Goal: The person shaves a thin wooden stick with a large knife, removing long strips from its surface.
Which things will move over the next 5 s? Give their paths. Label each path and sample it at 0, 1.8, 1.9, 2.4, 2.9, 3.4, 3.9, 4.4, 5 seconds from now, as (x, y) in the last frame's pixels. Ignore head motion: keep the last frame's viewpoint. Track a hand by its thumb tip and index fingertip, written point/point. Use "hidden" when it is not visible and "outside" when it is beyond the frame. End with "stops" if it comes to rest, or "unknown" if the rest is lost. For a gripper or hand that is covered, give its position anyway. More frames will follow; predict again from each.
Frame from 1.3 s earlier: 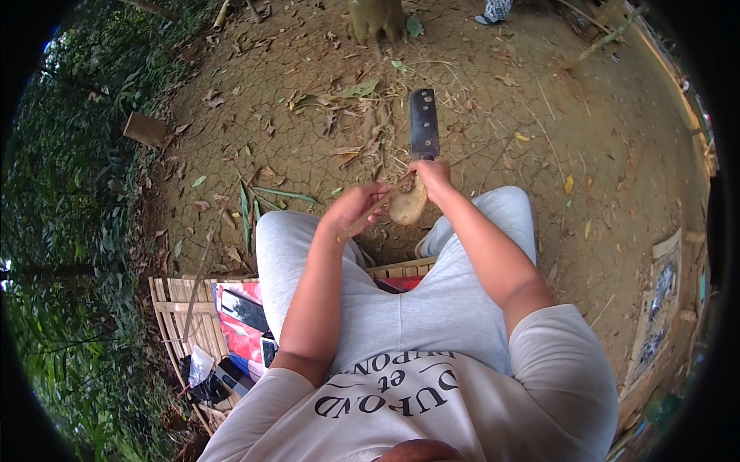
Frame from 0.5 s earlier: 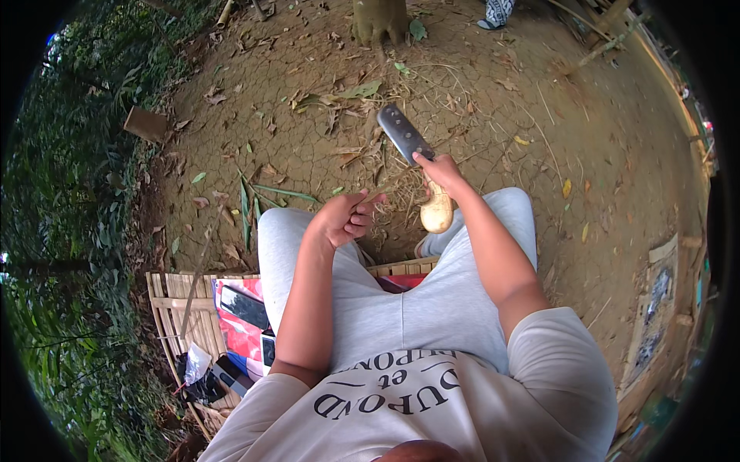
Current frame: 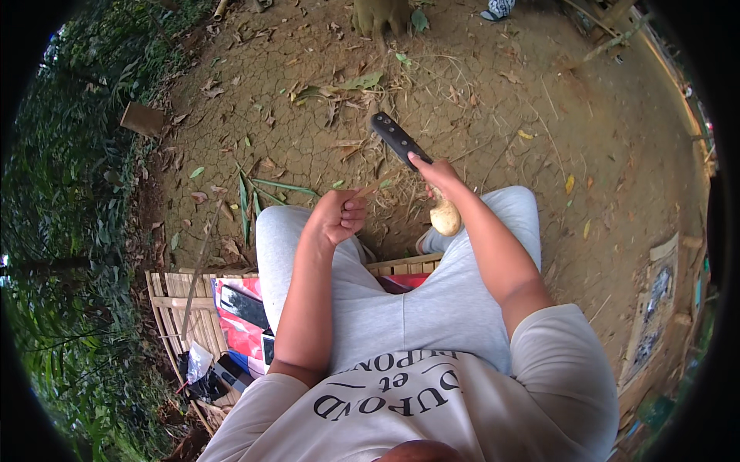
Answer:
large knife with wooden handle: (414, 158) (402, 156) (414, 154) (397, 160) (393, 161) (408, 161) (410, 162) (396, 170) (411, 167)
left hand: (357, 190)/(370, 193) (354, 185)/(374, 187) (355, 185)/(375, 188) (358, 185)/(377, 190) (357, 186)/(377, 191) (358, 187)/(378, 191) (363, 187)/(383, 193) (365, 192)/(384, 200) (363, 195)/(382, 201)
right hand: (413, 157)/(425, 177) (401, 156)/(419, 181) (407, 155)/(424, 180) (401, 158)/(415, 186) (400, 160)/(413, 190) (410, 159)/(424, 188) (412, 161)/(424, 189) (404, 170)/(418, 197) (412, 165)/(425, 192)

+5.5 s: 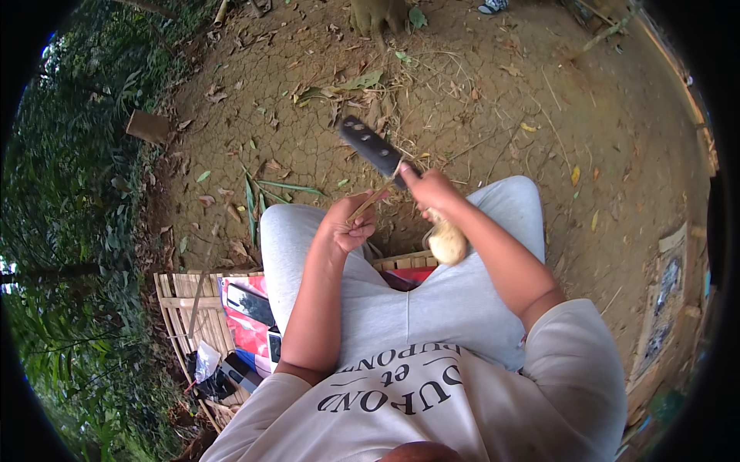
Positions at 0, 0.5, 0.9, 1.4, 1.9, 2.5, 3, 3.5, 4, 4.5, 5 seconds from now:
large knife with wooden handle: (397, 166) (388, 167) (386, 171) (389, 169) (391, 167) (376, 188) (382, 189) (337, 246) (450, 124) (436, 127) (397, 162)
thin wooden stick: (375, 195) (378, 194) (376, 193) (383, 192) (396, 183) (393, 194) (392, 201) (387, 207) (387, 186) (371, 187) (352, 201)
left hand: (366, 190)/(384, 195) (367, 194)/(387, 195) (365, 194)/(384, 194) (373, 191)/(390, 194) (400, 168)/(401, 180) (405, 167)/(409, 177) (412, 168)/(412, 178) (414, 170)/(415, 180) (403, 167)/(410, 172) (385, 169)/(405, 175) (363, 186)/(387, 190)
right hand: (405, 166)/(419, 193) (399, 168)/(414, 198) (407, 163)/(411, 199) (408, 161)/(413, 197) (410, 163)/(415, 200) (395, 181)/(404, 216) (398, 188)/(397, 216) (356, 229)/(360, 255) (442, 124)/(448, 155) (432, 132)/(436, 157) (405, 179)/(414, 168)

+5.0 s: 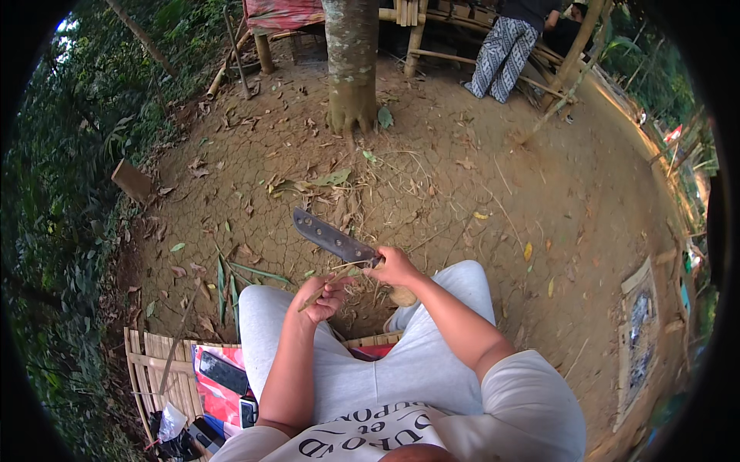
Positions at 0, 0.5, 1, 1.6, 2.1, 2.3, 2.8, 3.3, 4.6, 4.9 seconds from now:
large knife with wooden handle: (362, 255) (350, 273) (362, 267) (376, 253) (383, 251) (390, 250) (356, 274) (347, 270) (413, 245) (371, 228)
thin wooden stick: (324, 288) (325, 292) (323, 298) (320, 291) (328, 296) (320, 287) (298, 287) (309, 284) (319, 275) (329, 293)
left hand: (333, 275)/(354, 279) (333, 280)/(349, 282) (330, 286)/(344, 287) (326, 280)/(342, 283) (329, 289)/(343, 290) (321, 277)/(338, 278) (295, 283)/(312, 280) (306, 277)/(325, 275) (306, 276)/(325, 278) (336, 270)/(349, 278)
right hand: (369, 270)/(377, 261) (361, 282)/(370, 274) (376, 275)/(378, 269) (389, 265)/(391, 260) (400, 262)/(401, 258) (400, 262)/(403, 259) (369, 272)/(371, 266) (364, 268)/(365, 262) (415, 257)/(420, 255) (360, 238)/(367, 246)

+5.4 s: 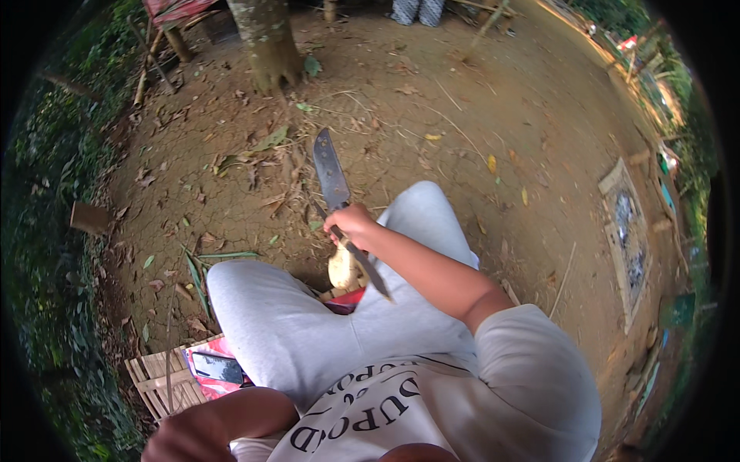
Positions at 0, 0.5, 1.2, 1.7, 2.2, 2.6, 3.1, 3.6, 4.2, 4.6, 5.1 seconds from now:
large knife with wooden handle: (338, 198) (355, 186) (357, 186) (352, 191) (345, 196) (343, 195) (350, 179) (340, 177) (320, 197) (312, 213) (310, 216)
thin wooden stick: (350, 247) (342, 232) (363, 223) (363, 231) (361, 242) (356, 239) (341, 235) (324, 236) (292, 235) (294, 231) (285, 230)
right hand: (326, 224)/(329, 224) (340, 210)/(343, 208) (343, 206)/(345, 206) (341, 212)/(343, 212) (338, 218)/(339, 218) (335, 217)/(337, 216) (337, 198)/(340, 197) (336, 191)/(340, 195) (326, 215)/(337, 212) (318, 225)/(329, 220) (323, 216)/(326, 211)

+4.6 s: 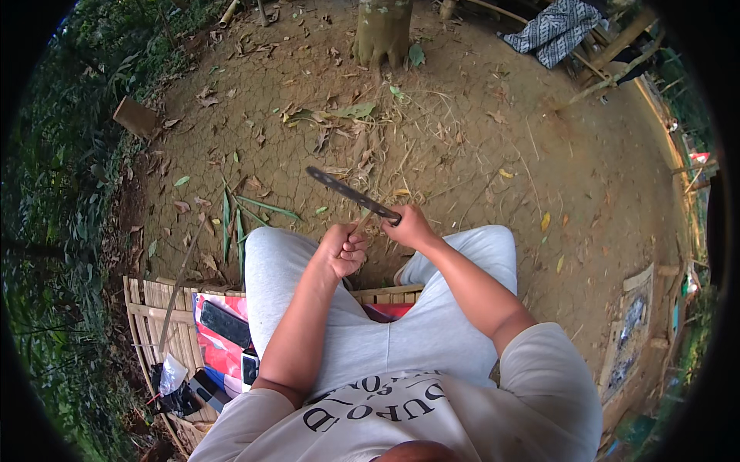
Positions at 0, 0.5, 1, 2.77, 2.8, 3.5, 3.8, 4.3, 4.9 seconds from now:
large knife with wooden handle: (380, 209) (374, 209) (431, 172) (375, 208) (381, 198) (373, 200) (397, 184) (391, 198) (439, 190)
thin wooden stick: (361, 224) (352, 219) (357, 232) (359, 217) (362, 217) (357, 211) (363, 207) (354, 210) (355, 211)
left hand: (358, 222)/(358, 225) (348, 217)/(355, 216) (359, 228)/(370, 227) (355, 229)/(357, 226) (356, 230)/(359, 228) (349, 225)/(350, 223) (351, 229)/(354, 226) (337, 232)/(340, 232) (336, 230)/(339, 232)
right hand: (382, 223)/(395, 223) (387, 214)/(392, 211) (436, 190)/(444, 189) (397, 208)/(399, 207) (401, 207)/(403, 206) (400, 202)/(397, 199) (416, 199)/(414, 197) (416, 200)/(417, 198) (439, 196)/(444, 195)

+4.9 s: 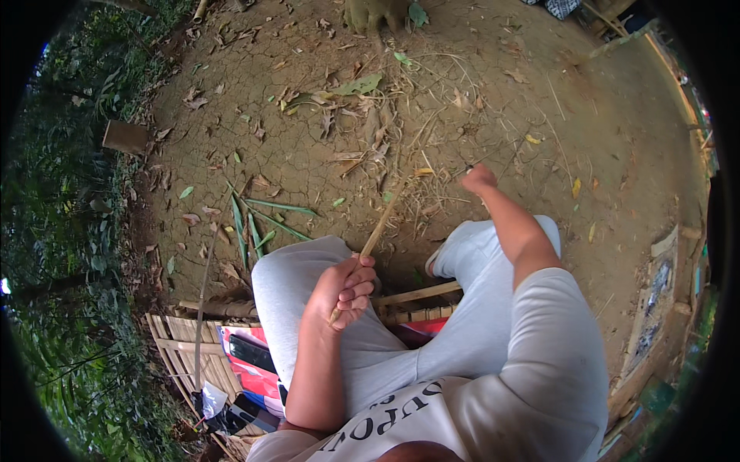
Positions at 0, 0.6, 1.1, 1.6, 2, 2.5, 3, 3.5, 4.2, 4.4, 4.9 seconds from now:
large knife with wooden handle: (466, 169) (402, 180) (391, 215) (391, 198) (383, 216) (392, 165) (404, 144) (409, 142) (398, 167) (403, 181) (485, 135)
thin wooden stick: (378, 230) (384, 230) (378, 250) (371, 236) (363, 237) (368, 222) (368, 205) (370, 202) (369, 204) (365, 215) (354, 225)
left hand: (358, 254)/(362, 260) (371, 248)/(376, 254) (377, 266)/(377, 265) (373, 252)/(373, 252) (363, 265)/(360, 262) (365, 252)/(365, 254) (356, 247)/(357, 250) (353, 242)/(355, 251) (351, 250)/(354, 260) (332, 279)/(335, 292) (298, 334)/(308, 352)
right hand: (467, 176)/(472, 174) (421, 203)/(427, 203) (423, 221)/(425, 216) (407, 222)/(416, 218) (401, 220)/(403, 216) (417, 180)/(417, 177) (422, 163)/(423, 160) (426, 159)/(429, 155) (426, 176)/(425, 172) (434, 176)/(431, 171) (484, 158)/(491, 161)

